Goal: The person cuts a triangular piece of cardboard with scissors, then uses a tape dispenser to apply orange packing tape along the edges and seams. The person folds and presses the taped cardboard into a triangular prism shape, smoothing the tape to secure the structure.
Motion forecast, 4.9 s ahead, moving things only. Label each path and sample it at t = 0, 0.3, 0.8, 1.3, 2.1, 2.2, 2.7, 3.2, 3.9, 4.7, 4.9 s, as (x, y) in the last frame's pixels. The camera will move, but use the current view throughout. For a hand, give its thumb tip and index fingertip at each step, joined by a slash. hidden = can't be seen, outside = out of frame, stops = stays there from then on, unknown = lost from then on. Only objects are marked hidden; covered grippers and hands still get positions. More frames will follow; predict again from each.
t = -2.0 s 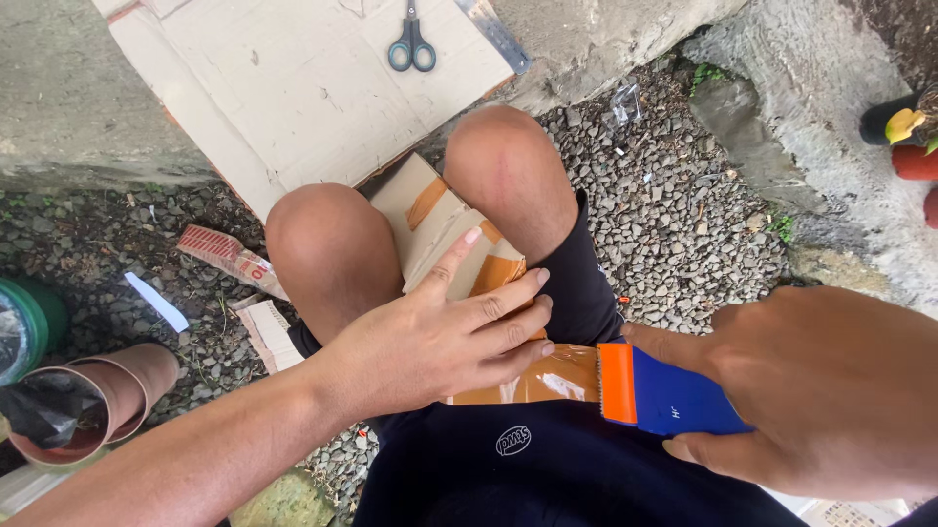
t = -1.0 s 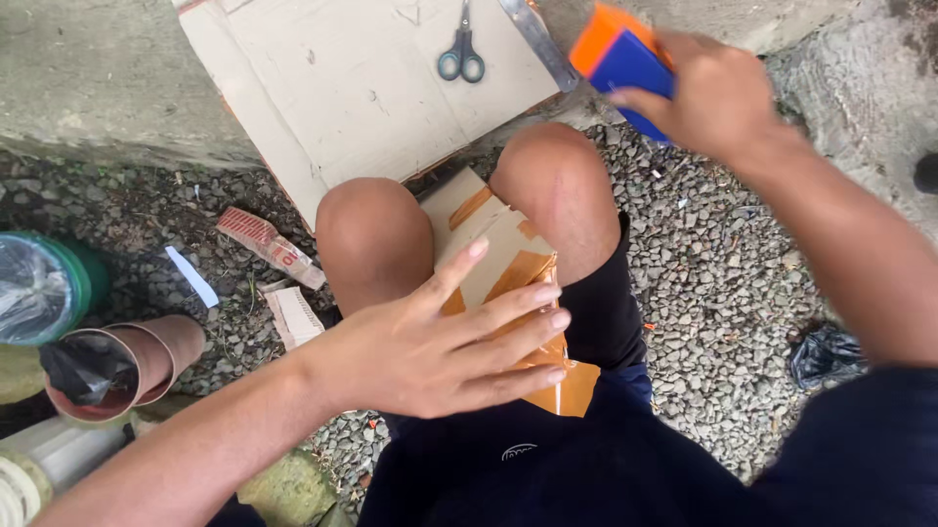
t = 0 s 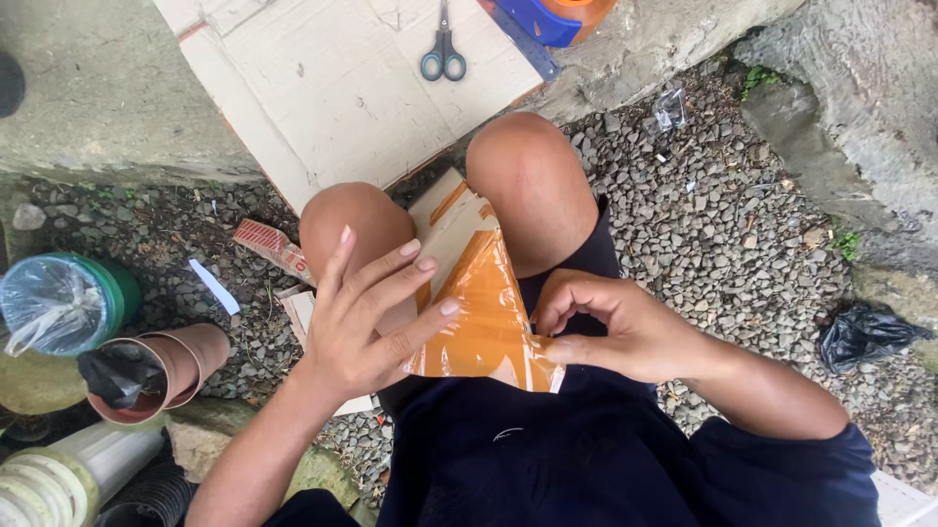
taped triangular cardboard box: (466, 285) (468, 284) (464, 282) (464, 279) (448, 274) (444, 271) (456, 254) (456, 228) (462, 212) (412, 190) (396, 193)
left hand: (438, 318)/(452, 303) (448, 319)/(430, 286) (455, 325)/(405, 263) (454, 323)/(417, 276) (460, 334)/(384, 259) (460, 345)/(377, 261) (424, 299)/(385, 249) (424, 299)/(422, 293) (434, 275)/(445, 137) (460, 262)/(249, 73) (455, 274)/(213, 64)
right hand: (551, 353)/(548, 337) (554, 339)/(562, 340) (537, 339)/(549, 332) (603, 443)/(561, 328) (510, 304)/(520, 261) (509, 302)/(516, 252) (510, 301)/(556, 255) (491, 296)/(488, 279) (440, 326)/(417, 237) (455, 336)/(507, 298) (430, 311)/(437, 324)

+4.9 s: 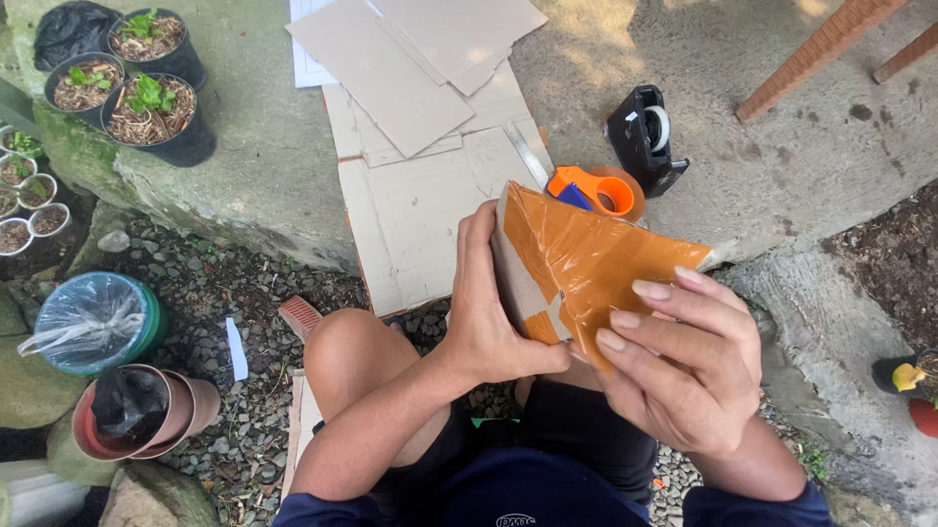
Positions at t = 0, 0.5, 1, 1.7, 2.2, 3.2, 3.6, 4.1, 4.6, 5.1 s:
taped triangular cardboard box: (579, 271) (580, 263) (547, 141) (493, 130) (493, 135) (492, 167) (497, 175) (490, 191) (478, 194) (468, 200)
left hand: (581, 337)/(500, 193) (576, 329)/(506, 194) (551, 206)/(460, 75) (494, 177)/(422, 89) (487, 191)/(427, 98) (474, 209)/(425, 109) (489, 246)/(429, 124) (431, 212)/(429, 127) (472, 231)/(412, 117) (457, 239)/(394, 119)
right hand: (580, 345)/(605, 339) (573, 338)/(584, 339) (531, 197)/(536, 201) (488, 176)/(490, 172) (481, 195)/(482, 187) (479, 269)/(477, 240) (491, 221)/(626, 128) (495, 253)/(572, 181) (506, 245)/(542, 198) (516, 241)/(522, 197)

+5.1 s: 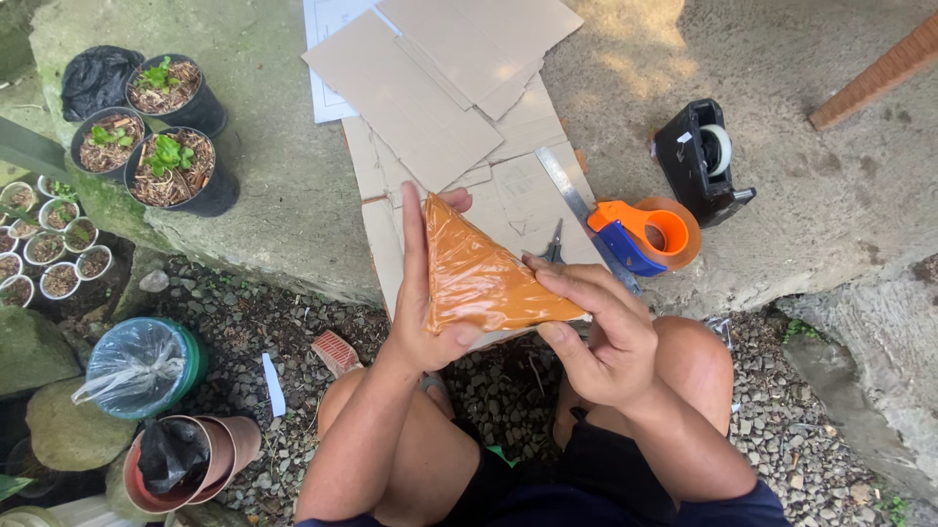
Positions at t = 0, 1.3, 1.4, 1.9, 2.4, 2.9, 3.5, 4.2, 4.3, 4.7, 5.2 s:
taped triangular cardboard box: (484, 278) (465, 350) (455, 351) (455, 337) (455, 314) (451, 308) (445, 303) (479, 361) (474, 349) (431, 328) (379, 308)
left hand: (470, 335)/(406, 186) (455, 420)/(415, 278) (454, 399)/(410, 278) (443, 402)/(406, 266) (452, 340)/(393, 234) (458, 354)/(396, 223) (453, 305)/(380, 226) (497, 484)/(476, 360) (515, 462)/(507, 376) (540, 407)/(531, 338) (527, 344)/(508, 236)
right hand: (537, 320)/(542, 272) (520, 441)/(521, 348) (506, 449)/(497, 357) (505, 388)/(517, 342) (533, 364)/(543, 348) (536, 359)/(539, 317) (524, 379)/(538, 342) (595, 472)/(585, 426) (626, 452)/(593, 395) (542, 370)/(549, 346) (606, 247)/(617, 239)

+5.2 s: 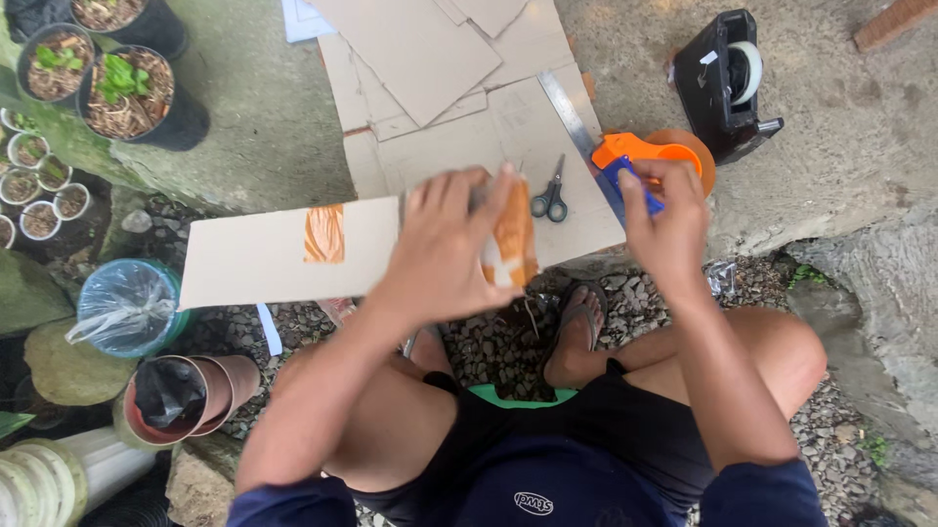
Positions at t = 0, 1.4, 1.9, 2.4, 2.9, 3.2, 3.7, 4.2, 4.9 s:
taped triangular cardboard box: (359, 249) (381, 230) (381, 230) (381, 230) (381, 230) (381, 230) (376, 242) (383, 227) (371, 217)
blue and orange tape dispenser: (652, 168) (553, 324) (530, 335) (518, 300) (520, 287) (521, 285) (524, 278) (523, 265) (512, 271)
left hand: (523, 291)/(505, 168) (477, 254)/(495, 236) (494, 282)/(495, 277) (476, 190)/(468, 187) (477, 181)/(475, 181) (479, 182)/(477, 181) (488, 183)/(483, 182) (477, 171)/(469, 151) (484, 210)/(493, 186)
right hand: (623, 179)/(637, 169) (552, 345)/(563, 317) (527, 360)/(543, 336) (515, 311)/(534, 301) (515, 294)/(533, 288) (515, 291)/(532, 286) (517, 280)/(536, 287) (504, 289)/(543, 231) (498, 294)/(526, 231)

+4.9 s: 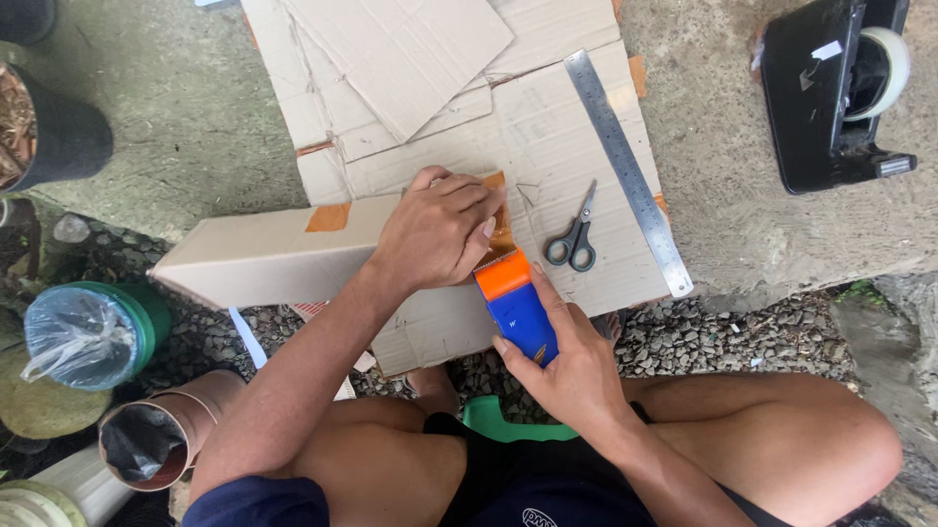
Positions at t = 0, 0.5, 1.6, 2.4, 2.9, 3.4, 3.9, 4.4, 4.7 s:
taped triangular cardboard box: (337, 246) (333, 239) (332, 244) (333, 263) (335, 267) (339, 277) stops
blue and orange tape dispenser: (517, 307) (518, 308) (544, 220) (521, 220) (518, 245) (563, 344) (559, 345) (560, 339) (557, 335)
left hand: (483, 230)/(496, 195) (442, 298)/(467, 236) (459, 264)/(449, 128) (461, 251)/(426, 140) (488, 242)/(409, 130) (470, 241)/(409, 141) (474, 256)/(411, 155) stops
right hand: (500, 344)/(537, 266) (501, 336)/(539, 259) (496, 231)/(538, 130) (491, 239)/(535, 188) (493, 282)/(537, 213) (551, 383)/(590, 292) (547, 383)/(583, 298) (549, 374)/(583, 293) (547, 368)/(580, 289)

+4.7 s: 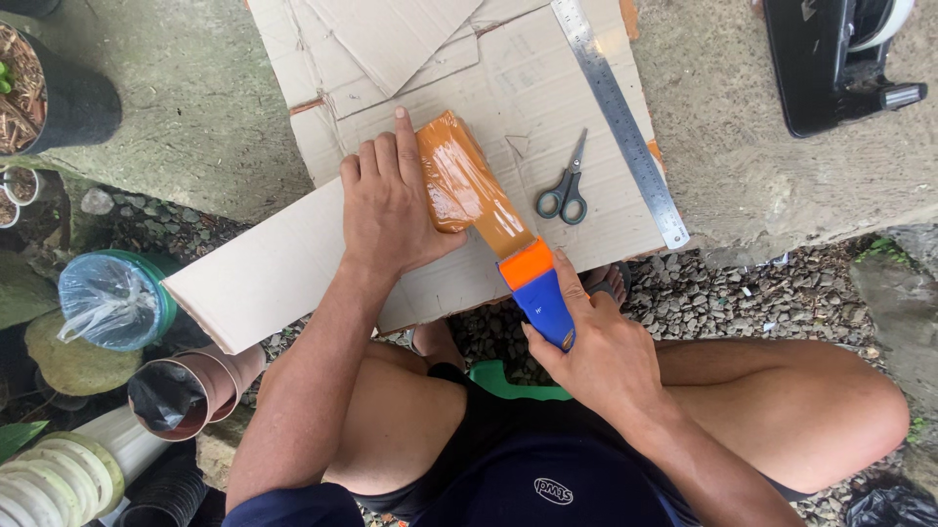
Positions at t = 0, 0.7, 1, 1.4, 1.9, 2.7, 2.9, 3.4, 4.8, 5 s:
taped triangular cardboard box: (330, 244) (320, 252) (349, 245) (353, 251) (318, 209) (316, 213) (314, 214) (323, 217) (297, 232) (287, 240)
blue and orange tape dispenser: (541, 297) (527, 264) (527, 247) (521, 236) (519, 189) (511, 254) (524, 292) (516, 304) (528, 416) (530, 429)
left hand: (459, 226)/(393, 116) (451, 227)/(425, 140) (459, 205)/(451, 156) (466, 190)/(453, 169) (472, 233)/(427, 122) (449, 206)/(382, 90) (452, 207)/(387, 96) (454, 216)/(383, 113) (424, 280)/(150, 194) (416, 279)/(134, 197)
right hand: (531, 331)/(563, 250) (517, 301)/(554, 214) (512, 282)/(555, 194) (503, 263)/(544, 183) (474, 182)/(518, 115) (495, 288)/(537, 194) (505, 326)/(552, 239) (502, 338)/(546, 256) (492, 466)/(510, 392) (499, 475)/(520, 401)

